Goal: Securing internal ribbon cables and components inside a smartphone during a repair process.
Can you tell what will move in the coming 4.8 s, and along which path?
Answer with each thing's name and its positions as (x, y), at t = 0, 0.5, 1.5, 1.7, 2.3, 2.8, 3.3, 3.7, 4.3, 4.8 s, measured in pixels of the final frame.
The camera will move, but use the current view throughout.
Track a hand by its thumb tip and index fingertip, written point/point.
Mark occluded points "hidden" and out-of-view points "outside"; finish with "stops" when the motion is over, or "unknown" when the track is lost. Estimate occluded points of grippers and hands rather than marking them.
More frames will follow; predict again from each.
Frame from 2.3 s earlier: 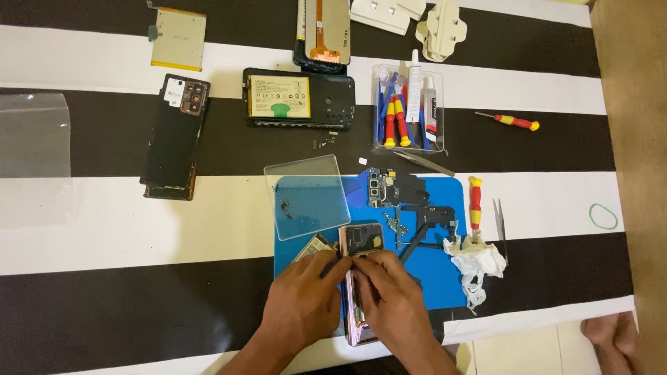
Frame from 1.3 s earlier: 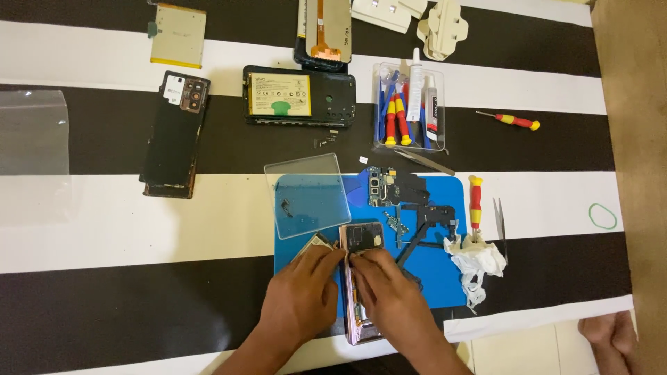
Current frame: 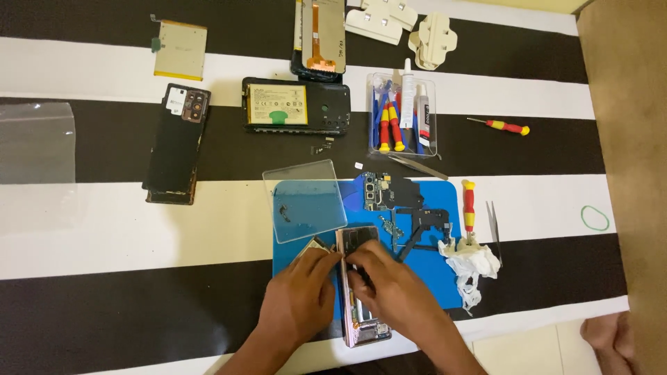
left hand: (325, 275)/(338, 255) (325, 276)/(337, 256) (326, 278)/(342, 259) (326, 278)/(341, 259) (332, 277)/(341, 263) (347, 287)/(344, 283) (344, 286)/(345, 287) (343, 275)/(344, 273) (335, 269)/(339, 261) (335, 269)/(339, 260)
right hand: (350, 280)/(349, 261) (352, 278)/(350, 265) (354, 277)/(351, 258) (353, 277)/(349, 261) (361, 270)/(359, 272) (359, 282)/(357, 276) (354, 297)/(356, 285) (358, 285)/(358, 276) (348, 279)/(350, 268) (347, 276)/(350, 265)

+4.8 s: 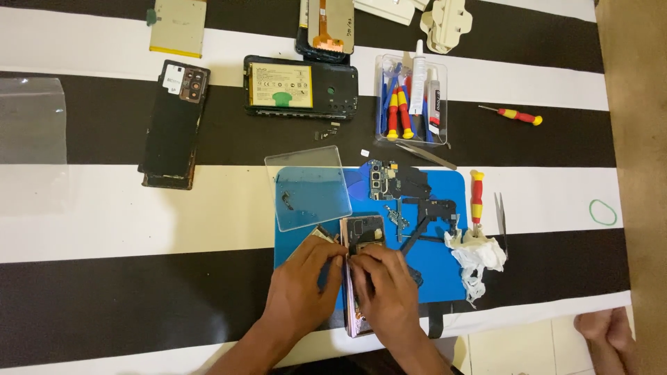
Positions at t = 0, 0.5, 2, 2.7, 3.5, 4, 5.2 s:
black ribbon cable with small circuit board: (415, 235) (415, 235) (415, 235) (415, 235) (415, 235) (415, 235) (419, 250)
left hand: (340, 259)/(343, 250) (333, 273)/(350, 251) (336, 273)/(350, 247) (332, 275)/(351, 253) (331, 275)/(349, 249) (337, 279)/(352, 256) (335, 268)/(349, 253)
right hand: (352, 266)/(355, 255) (352, 265)/(358, 256) (353, 271)/(356, 253) (355, 264)/(356, 251) (356, 263)/(356, 253) (367, 258)/(362, 254) (406, 288)/(413, 266)

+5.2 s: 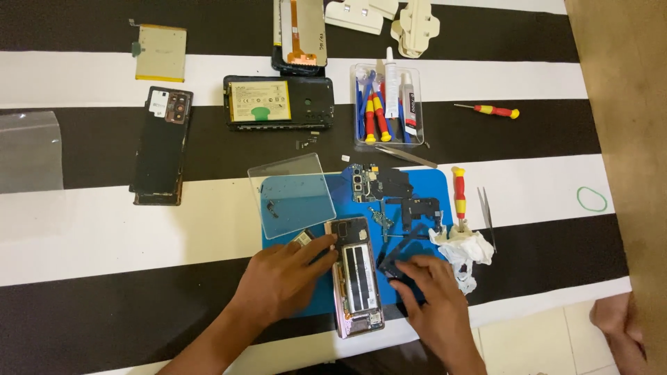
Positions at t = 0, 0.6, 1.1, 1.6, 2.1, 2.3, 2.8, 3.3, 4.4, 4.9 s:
black ribbon cable with small circuit board: (400, 247) (393, 241) (397, 246) (358, 290) stops
right hand: (394, 286)/(399, 264) (390, 286)/(396, 259) (398, 291)/(404, 264) (369, 338)/(362, 305) (371, 341)/(361, 309) (372, 343)/(361, 307) (372, 343)/(360, 310) (371, 343)/(356, 311) stops

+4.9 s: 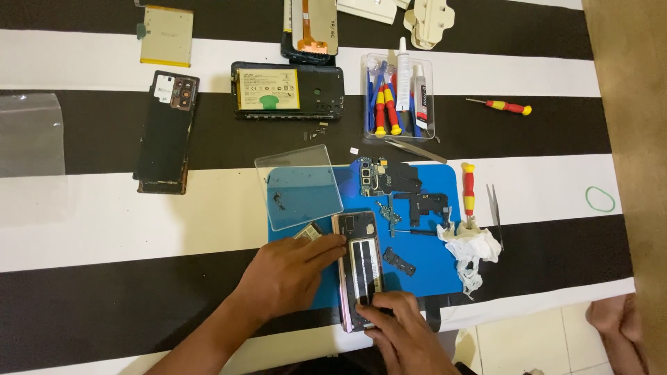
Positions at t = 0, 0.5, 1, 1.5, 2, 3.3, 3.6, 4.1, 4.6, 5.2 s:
left hand: (319, 265)/(342, 250) (321, 264)/(342, 251) (323, 266)/(341, 251) (322, 268)/(341, 251) (329, 272)/(342, 260) (323, 273)/(344, 258) (319, 298)/(347, 269) (331, 323)/(352, 294) (331, 320)/(348, 299) (334, 319)/(350, 299)
right hand: (373, 338)/(359, 305) (367, 336)/(359, 306) (353, 364)/(347, 317) (369, 340)/(356, 311) (368, 335)/(354, 308) (357, 337)/(352, 312) (357, 339)/(350, 310) (361, 341)/(352, 312) (366, 285)/(352, 266) (362, 279)/(353, 258)

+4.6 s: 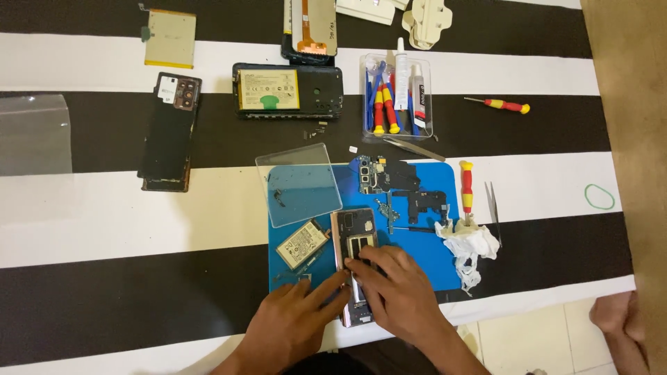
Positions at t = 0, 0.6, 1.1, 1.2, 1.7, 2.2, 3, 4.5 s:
left hand: (330, 315)/(346, 294) (332, 314)/(347, 294) (334, 321)/(347, 292) (334, 325)/(348, 292) (328, 308)/(347, 290) (321, 308)/(347, 288) (352, 310)/(353, 282) (349, 314)/(346, 289)
right hand: (363, 280)/(350, 262) (359, 275)/(351, 254) (357, 271)/(345, 249) (357, 271)/(345, 248) (361, 288)/(352, 271) (359, 304)/(350, 281) (360, 306)/(350, 290) (355, 320)/(364, 265)

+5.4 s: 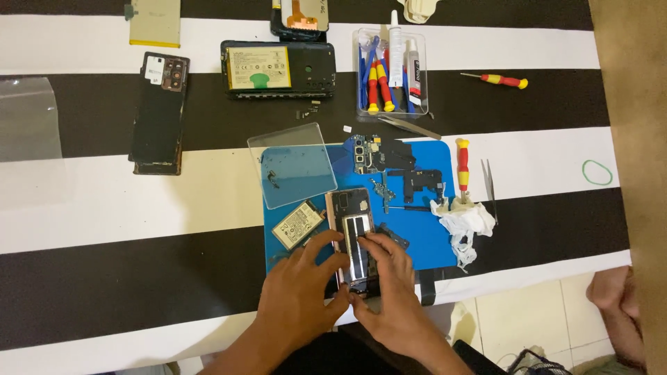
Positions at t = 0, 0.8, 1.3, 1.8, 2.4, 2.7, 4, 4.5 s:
left hand: (347, 287)/(344, 265) (342, 276)/(329, 242) (344, 272)/(324, 234) (348, 268)/(330, 231) (345, 273)/(333, 240) (349, 275)/(334, 242) (345, 279)/(340, 246) (346, 277)/(339, 245)
right hand: (351, 296)/(361, 240) (349, 277)/(361, 233) (350, 272)/(363, 223) (352, 269)/(363, 219) (355, 226)/(354, 222) (353, 226)/(349, 219) (354, 225)/(344, 224) (344, 220)/(327, 215)

